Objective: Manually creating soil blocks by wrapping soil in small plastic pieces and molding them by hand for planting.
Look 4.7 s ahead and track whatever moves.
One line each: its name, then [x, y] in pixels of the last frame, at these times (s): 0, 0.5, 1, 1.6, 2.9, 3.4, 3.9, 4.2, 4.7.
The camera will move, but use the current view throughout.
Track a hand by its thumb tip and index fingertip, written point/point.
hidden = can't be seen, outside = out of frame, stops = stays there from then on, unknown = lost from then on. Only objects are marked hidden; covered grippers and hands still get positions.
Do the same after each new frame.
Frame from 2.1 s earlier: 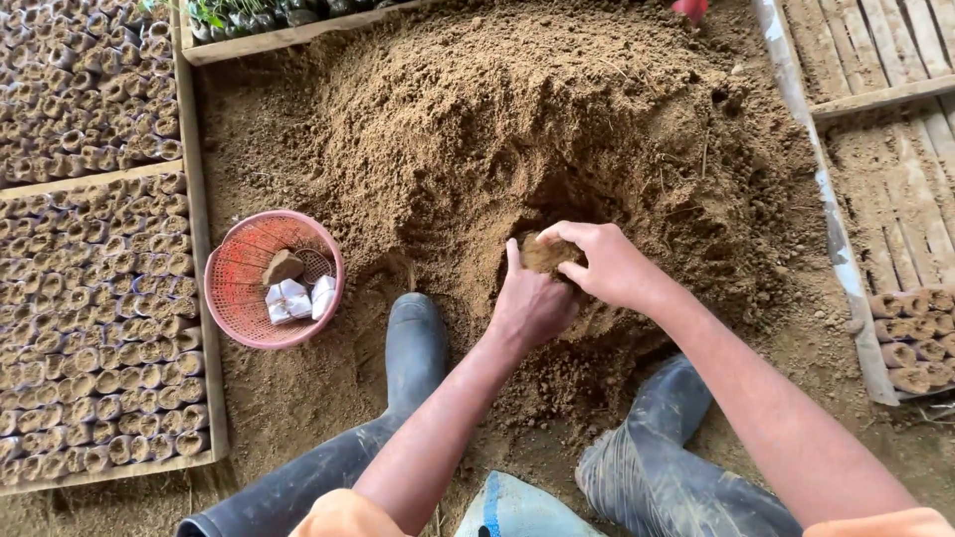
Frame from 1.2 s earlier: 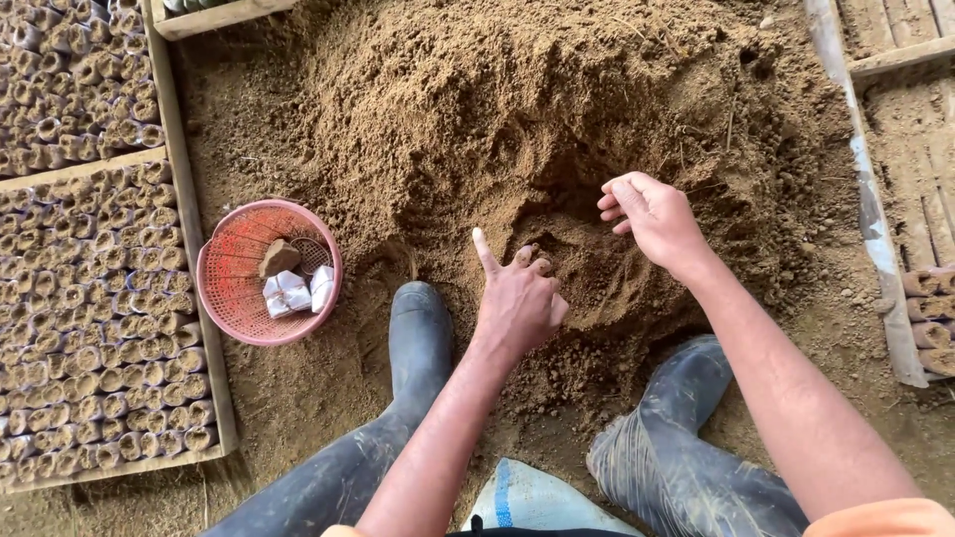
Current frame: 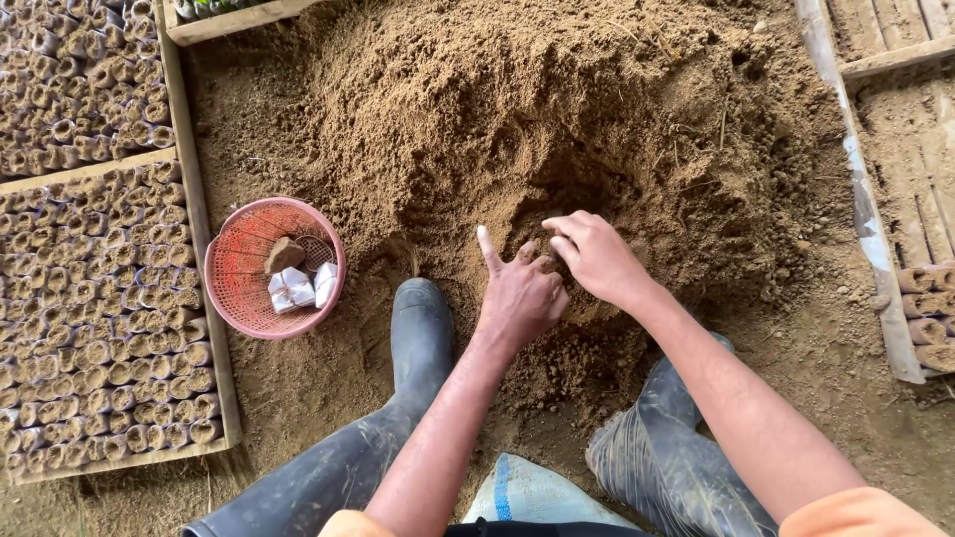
right hand: [555, 240]/[549, 227] [574, 210]/[573, 219] [616, 186]/[622, 201] [678, 163]/[675, 148] [587, 259]/[565, 214] [574, 261]/[563, 230] [574, 264]/[547, 226] [580, 277]/[571, 235] [562, 273]/[526, 244]

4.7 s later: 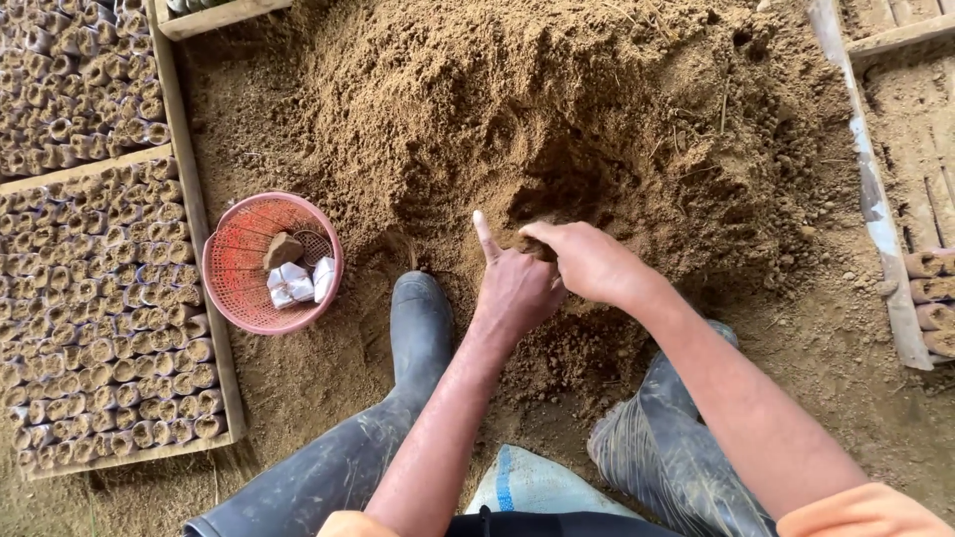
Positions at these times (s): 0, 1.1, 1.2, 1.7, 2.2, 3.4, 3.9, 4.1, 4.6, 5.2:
right hand: [565, 265]/[528, 235] [571, 264]/[536, 222] [583, 256]/[558, 208] [570, 264]/[558, 230] [589, 254]/[565, 205] [573, 269]/[562, 234] [565, 266]/[528, 230] [571, 277]/[560, 219] [559, 270]/[535, 236] [570, 281]/[563, 236]

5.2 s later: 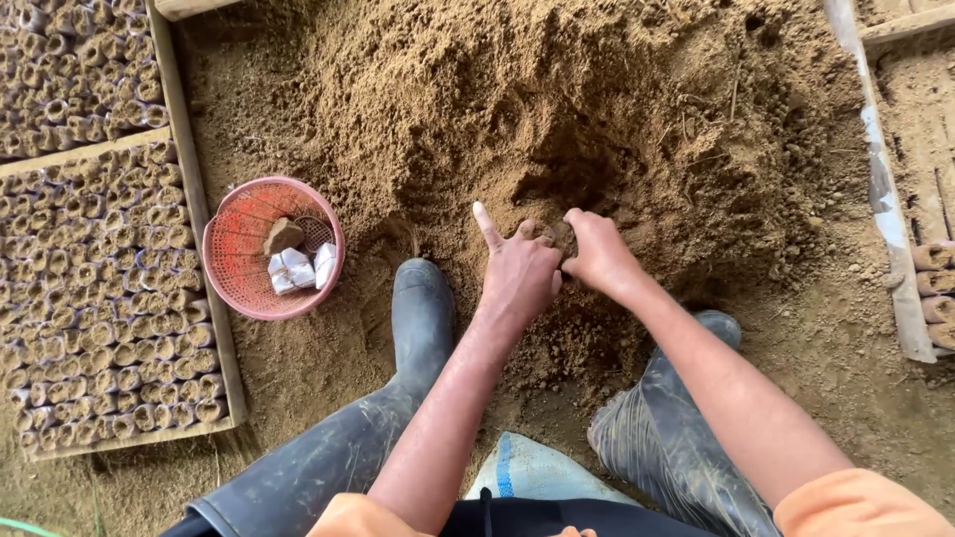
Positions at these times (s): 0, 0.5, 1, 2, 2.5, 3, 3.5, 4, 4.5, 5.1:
right hand: [573, 269]/[567, 224] [568, 259]/[520, 214] [570, 262]/[564, 221] [570, 262]/[563, 225] [573, 250]/[536, 204] [572, 251]/[564, 223] [579, 245]/[548, 201] [569, 245]/[557, 216] [576, 245]/[549, 196] [562, 252]/[542, 228]

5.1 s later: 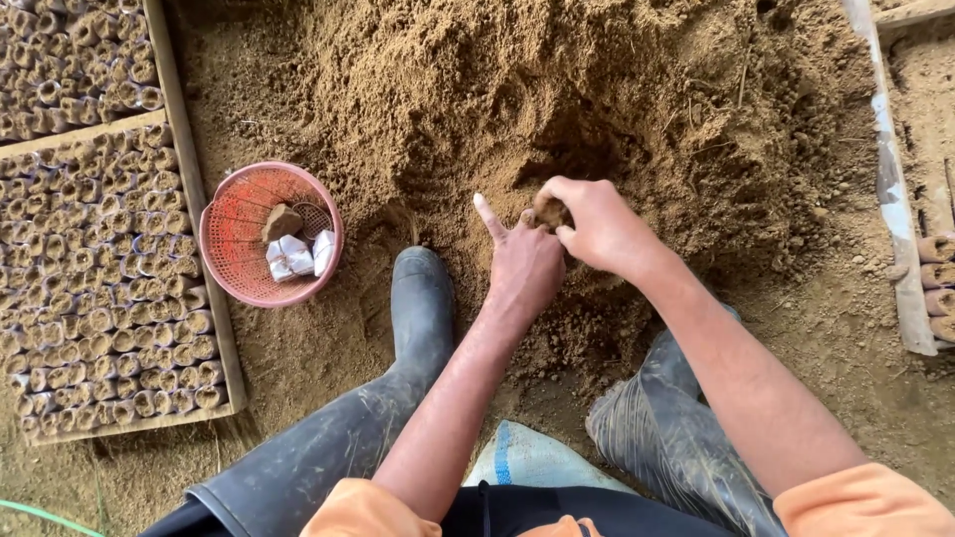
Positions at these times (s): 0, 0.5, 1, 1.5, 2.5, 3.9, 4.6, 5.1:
right hand: [565, 238]/[545, 214] [573, 251]/[559, 210] [565, 237]/[534, 212] [572, 258]/[563, 221] [561, 230]/[533, 208] [550, 175]/[578, 216] [575, 232]/[563, 215] [565, 228]/[539, 219]

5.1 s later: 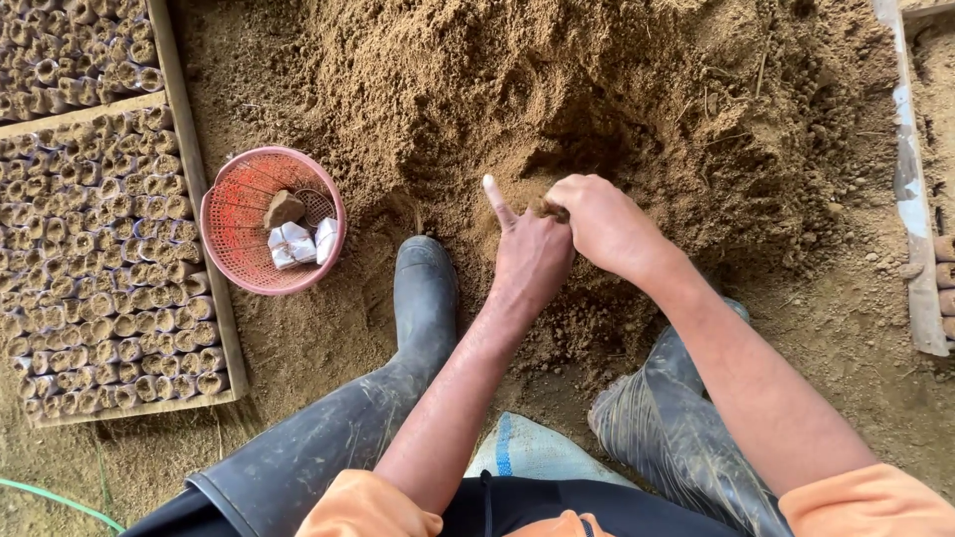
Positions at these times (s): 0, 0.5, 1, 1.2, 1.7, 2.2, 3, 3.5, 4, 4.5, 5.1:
right hand: [574, 218]/[547, 208] [589, 232]/[575, 198] [568, 217]/[552, 196] [568, 218]/[546, 208] [582, 235]/[573, 205] [568, 214]/[546, 189] [575, 204]/[554, 164] [582, 219]/[576, 202] [573, 215]/[540, 199] [577, 236]/[572, 212] [578, 217]/[540, 197]

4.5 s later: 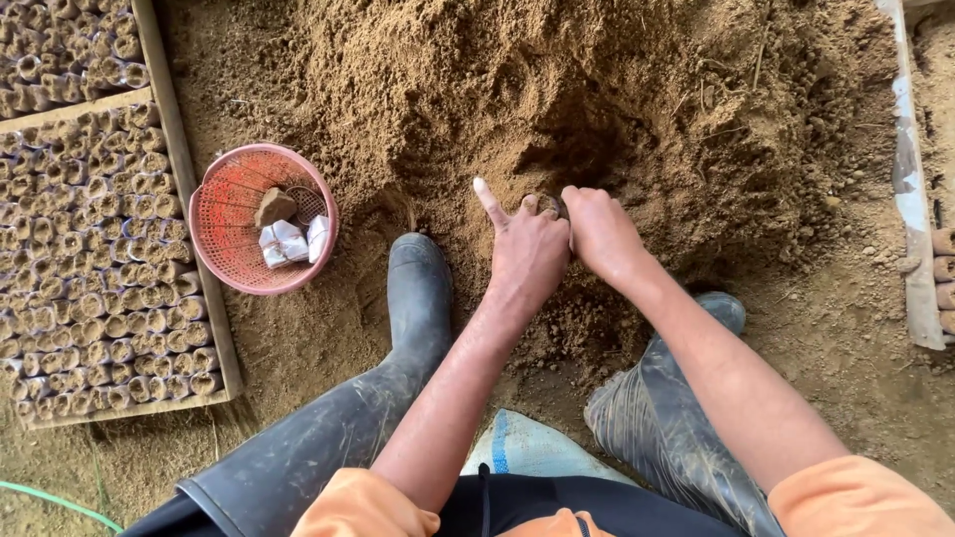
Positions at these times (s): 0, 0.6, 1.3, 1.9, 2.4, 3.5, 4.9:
small plastic soil bag: [546, 206] [547, 207] [547, 204] [550, 207] [547, 211] [592, 158] [560, 175]
left hand: [551, 240]/[550, 241] [548, 237]/[553, 233] [554, 238]/[553, 237] [553, 237]/[553, 234] [561, 247]/[560, 245] [560, 134]/[598, 164] [542, 142]/[566, 162]
right hand: [574, 235]/[569, 211] [575, 217]/[537, 196] [581, 220]/[571, 211] [579, 202]/[554, 182] [581, 224]/[552, 207] [614, 178]/[606, 176] [591, 115]/[592, 104]

